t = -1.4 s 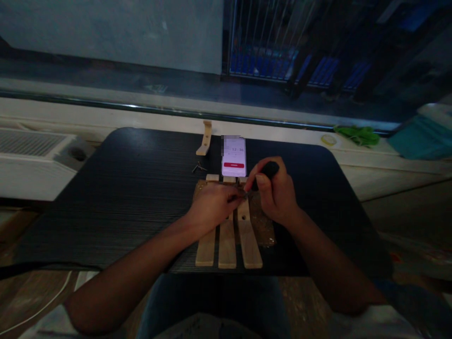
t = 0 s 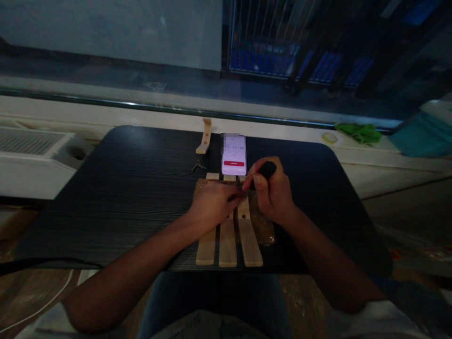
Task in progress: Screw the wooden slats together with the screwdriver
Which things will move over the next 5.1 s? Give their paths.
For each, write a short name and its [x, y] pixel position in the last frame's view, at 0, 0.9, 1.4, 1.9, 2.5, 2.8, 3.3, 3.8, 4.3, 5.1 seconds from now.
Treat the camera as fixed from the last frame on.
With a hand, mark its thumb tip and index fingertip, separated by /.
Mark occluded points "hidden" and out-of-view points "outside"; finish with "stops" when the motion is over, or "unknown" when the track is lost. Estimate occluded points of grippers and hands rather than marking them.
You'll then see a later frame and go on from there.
left hand: [241, 196]/[242, 201] [239, 197]/[242, 199] [238, 199]/[241, 198] [240, 197]/[241, 199] [239, 197]/[239, 199] [240, 196]/[240, 198] [240, 196]/[242, 197] [237, 200]/[240, 193] [236, 201]/[238, 195] [237, 206]/[239, 193]
right hand: [251, 174]/[252, 173] [254, 173]/[255, 171] [255, 172]/[255, 171] [251, 175]/[253, 173] [250, 175]/[252, 173] [248, 176]/[249, 172] [249, 175]/[250, 172] [261, 175]/[255, 172] [257, 178]/[258, 172] [255, 179]/[258, 154]

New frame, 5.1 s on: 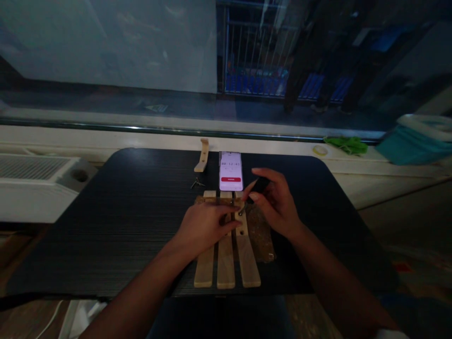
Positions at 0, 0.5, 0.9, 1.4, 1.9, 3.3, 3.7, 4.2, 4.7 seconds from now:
right hand: [250, 196]/[250, 173] [259, 194]/[249, 175] [253, 198]/[247, 180] [252, 198]/[247, 179] [250, 199]/[248, 181] [253, 199]/[245, 175] [251, 201]/[246, 179] [249, 202]/[253, 182] [257, 199]/[246, 179]

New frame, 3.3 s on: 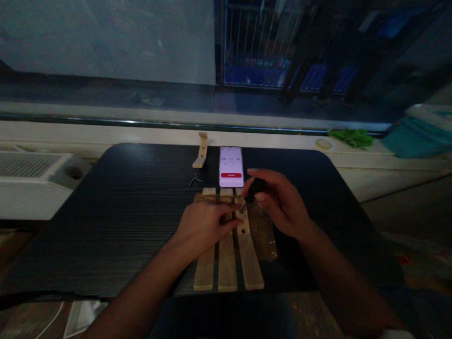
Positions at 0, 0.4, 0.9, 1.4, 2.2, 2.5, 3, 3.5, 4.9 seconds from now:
right hand: [255, 197]/[247, 172] [253, 199]/[248, 176] [251, 200]/[255, 178] [260, 197]/[248, 175] [254, 200]/[250, 180] [251, 197]/[251, 178] [246, 197]/[249, 176] [253, 194]/[246, 178] [249, 196]/[244, 179]

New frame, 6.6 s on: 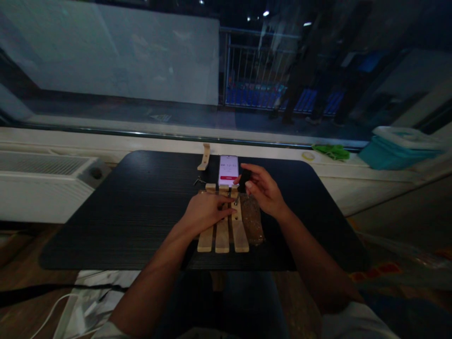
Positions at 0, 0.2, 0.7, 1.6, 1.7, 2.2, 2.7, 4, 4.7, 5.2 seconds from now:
right hand: [246, 184]/[240, 167] [244, 185]/[241, 166] [240, 186]/[242, 170] [240, 187]/[241, 171] [239, 188]/[241, 173] [244, 186]/[241, 170] [240, 188]/[242, 168] [245, 186]/[240, 172] [239, 188]/[239, 171] [239, 190]/[237, 173]

